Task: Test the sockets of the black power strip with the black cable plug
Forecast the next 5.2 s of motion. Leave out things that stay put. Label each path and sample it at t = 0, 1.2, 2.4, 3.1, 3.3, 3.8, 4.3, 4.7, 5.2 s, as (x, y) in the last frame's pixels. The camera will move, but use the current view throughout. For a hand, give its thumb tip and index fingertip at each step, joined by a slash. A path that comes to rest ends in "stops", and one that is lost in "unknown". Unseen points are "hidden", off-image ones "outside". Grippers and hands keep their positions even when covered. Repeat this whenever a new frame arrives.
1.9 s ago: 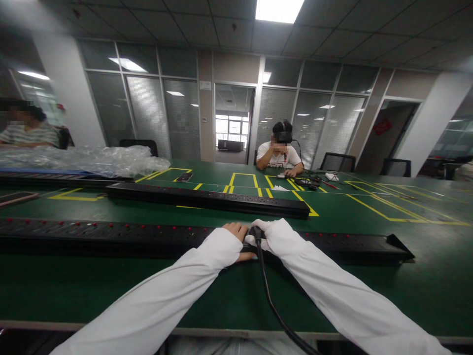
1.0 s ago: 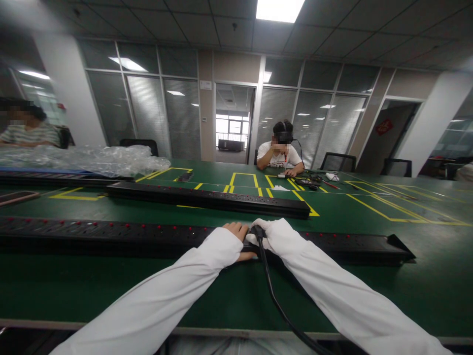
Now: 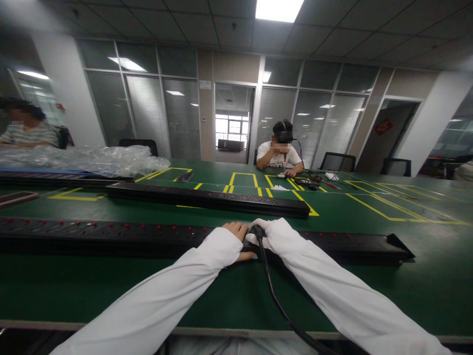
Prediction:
black cable plug: (258, 232) (258, 232) (258, 231) (258, 231) (258, 231) (258, 229) (263, 224) (275, 221) (273, 225)
right hand: (251, 236)/(254, 227) (252, 236)/(254, 227) (253, 237)/(255, 227) (251, 236)/(254, 227) (251, 237)/(253, 227) (251, 232)/(254, 225) (260, 222)/(258, 222) (271, 221)/(269, 222) (270, 226)/(268, 223)

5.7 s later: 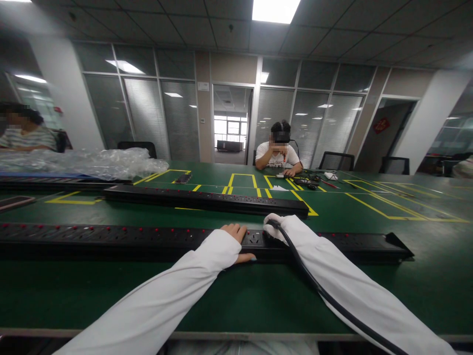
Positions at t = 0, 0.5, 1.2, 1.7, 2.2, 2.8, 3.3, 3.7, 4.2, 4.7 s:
black cable plug: (272, 226) (270, 229) (269, 232) stops
left hand: (254, 258)/(246, 231) (255, 256)/(248, 230) (254, 257)/(247, 230) (255, 256)/(247, 230) (260, 258)/(251, 230) (271, 257)/(259, 233) (267, 256)/(256, 233) (267, 258)/(258, 232) stops
right hand: (267, 227)/(267, 223) (265, 232)/(264, 226) (265, 236)/(263, 228) (267, 239)/(263, 230) (265, 240)/(263, 229) (263, 239)/(262, 227) (263, 240)/(260, 227) (261, 236)/(269, 231) unknown

